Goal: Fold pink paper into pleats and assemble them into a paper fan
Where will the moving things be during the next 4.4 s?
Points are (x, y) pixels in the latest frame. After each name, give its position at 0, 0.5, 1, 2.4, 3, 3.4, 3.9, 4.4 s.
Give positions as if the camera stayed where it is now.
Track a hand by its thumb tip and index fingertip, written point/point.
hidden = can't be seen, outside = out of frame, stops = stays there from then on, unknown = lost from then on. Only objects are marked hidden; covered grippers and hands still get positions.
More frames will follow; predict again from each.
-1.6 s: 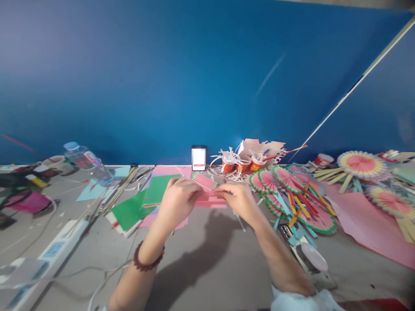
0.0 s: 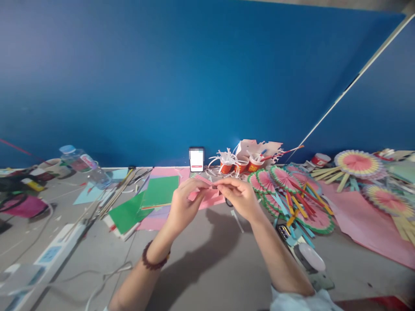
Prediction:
pink pleated paper with green edges: (209, 196) (212, 199) (212, 201) (215, 205) (220, 211) (217, 210) (215, 206) (217, 206)
left hand: (206, 189)/(210, 190) (209, 191)/(213, 191) (210, 195)/(212, 194) (208, 196)/(216, 197) (215, 199)/(215, 191) (213, 195)/(211, 195) (207, 191)/(203, 190) (211, 195)/(208, 195)
right hand: (218, 188)/(214, 186) (217, 189)/(216, 188) (217, 196)/(218, 192) (214, 196)/(217, 194) (215, 194)/(219, 196) (212, 195)/(215, 195) (210, 196)/(208, 193) (211, 194)/(209, 196)

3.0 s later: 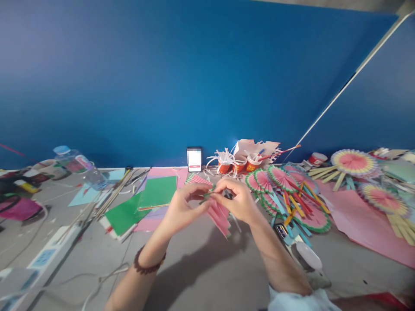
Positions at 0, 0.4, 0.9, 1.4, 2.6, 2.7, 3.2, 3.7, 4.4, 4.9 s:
pink pleated paper with green edges: (217, 212) (214, 211) (212, 207) (214, 207) (211, 200) (209, 202) (204, 200) (203, 197) (202, 199) (200, 198)
left hand: (211, 199)/(212, 191) (209, 195)/(208, 196) (203, 191)/(200, 190) (207, 195)/(205, 196) (202, 188)/(199, 187) (200, 187)/(196, 187) (194, 186)/(190, 185) (194, 186)/(191, 185) (196, 190)/(198, 193) (197, 191)/(198, 193)
right hand: (212, 194)/(216, 197) (208, 195)/(212, 195) (206, 196)/(205, 193) (208, 194)/(205, 196) (210, 193)/(207, 194) (209, 195)/(206, 192) (208, 197)/(204, 195) (211, 193)/(205, 196) (210, 198)/(204, 192) (211, 195)/(205, 197)

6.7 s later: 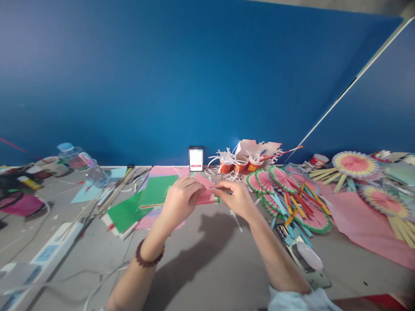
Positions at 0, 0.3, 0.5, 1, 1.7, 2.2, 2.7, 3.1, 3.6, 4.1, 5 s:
pink pleated paper with green edges: (198, 197) (198, 198) (201, 199) (203, 194) (207, 196) (210, 199) (211, 202) (216, 202) (219, 207) (213, 206) (211, 202)
left hand: (200, 187)/(203, 192) (201, 190)/(205, 195) (206, 193)/(209, 193) (205, 188)/(210, 186) (205, 190)/(208, 187) (210, 196)/(212, 195) (203, 194)/(213, 194) (202, 196)/(216, 192) (210, 197)/(212, 191) (209, 193)/(210, 189) (203, 189)/(198, 185)
right hand: (211, 191)/(210, 192) (211, 191)/(210, 194) (212, 190)/(211, 192) (213, 189)/(210, 190) (216, 189)/(211, 187) (212, 197)/(216, 193) (211, 197)/(217, 192) (214, 194)/(219, 192) (212, 193)/(215, 194) (210, 191)/(211, 191) (208, 193)/(207, 191)

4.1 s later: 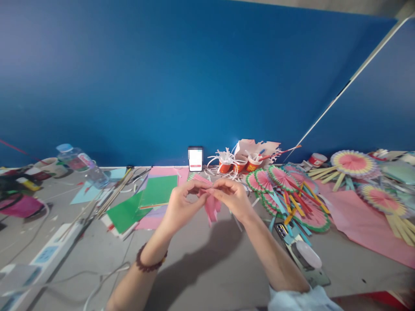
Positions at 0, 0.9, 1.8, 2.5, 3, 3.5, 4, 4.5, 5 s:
pink pleated paper with green edges: (213, 206) (211, 202) (210, 201) (210, 200) (209, 196) (208, 196) (205, 194) (205, 194) (206, 200)
left hand: (208, 193)/(209, 189) (202, 189)/(198, 185) (203, 189)/(204, 190) (199, 185)/(198, 185) (199, 185)/(196, 184) (199, 188)/(199, 186) (199, 188)/(200, 191) (199, 188)/(199, 190) (203, 196)/(204, 194)
right hand: (210, 191)/(210, 191) (208, 193)/(207, 191) (208, 192)/(207, 194) (208, 195)/(207, 191) (210, 192)/(208, 190) (215, 191)/(210, 192) (206, 192)/(205, 194) (212, 192)/(207, 196) (211, 196)/(208, 200)

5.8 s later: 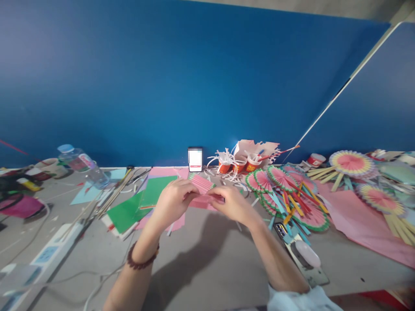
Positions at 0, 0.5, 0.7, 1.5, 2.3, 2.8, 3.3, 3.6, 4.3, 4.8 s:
pink pleated paper with green edges: (204, 201) (204, 201) (204, 200) (202, 195) (199, 194) (201, 197) (202, 194) (205, 192) (202, 199) (203, 194)
left hand: (196, 191)/(198, 198) (202, 195)/(202, 197) (198, 192)/(200, 197) (202, 192)/(205, 194) (201, 191)/(204, 192) (200, 191)/(205, 193) (190, 191)/(193, 196) (189, 191)/(190, 195) (196, 195)/(200, 197) (203, 188)/(206, 188)
right hand: (212, 199)/(204, 197) (210, 196)/(203, 196) (205, 202)/(205, 189) (210, 195)/(206, 186) (208, 190)/(205, 190) (214, 188)/(206, 188) (219, 183)/(213, 184) (223, 178)/(219, 180) (216, 184)/(211, 185) (212, 186)/(210, 185)

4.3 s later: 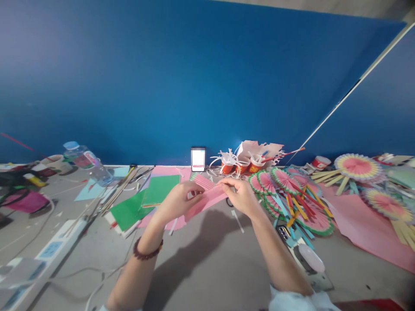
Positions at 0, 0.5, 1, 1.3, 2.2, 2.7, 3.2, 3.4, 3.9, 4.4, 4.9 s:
pink pleated paper with green edges: (207, 199) (209, 195) (212, 193) (213, 196) (216, 201) (219, 205) (220, 207) (218, 204) (220, 203) (217, 200) (221, 206)
left hand: (201, 195)/(205, 197) (209, 188)/(211, 189) (207, 190)/(211, 187) (211, 192)/(212, 189) (212, 194)/(213, 191) (213, 193)/(217, 195) (210, 190)/(212, 190) (207, 186)/(208, 186) (204, 183)/(205, 183) (203, 183)/(204, 183) (207, 187)/(206, 184)
right hand: (222, 185)/(216, 186) (218, 187)/(215, 185) (217, 190)/(214, 185) (214, 194)/(213, 186) (211, 201)/(216, 191) (212, 198)/(220, 192) (209, 197)/(215, 191) (211, 196)/(212, 189) (211, 194)/(212, 188) (211, 194)/(210, 191) (212, 190)/(209, 193)

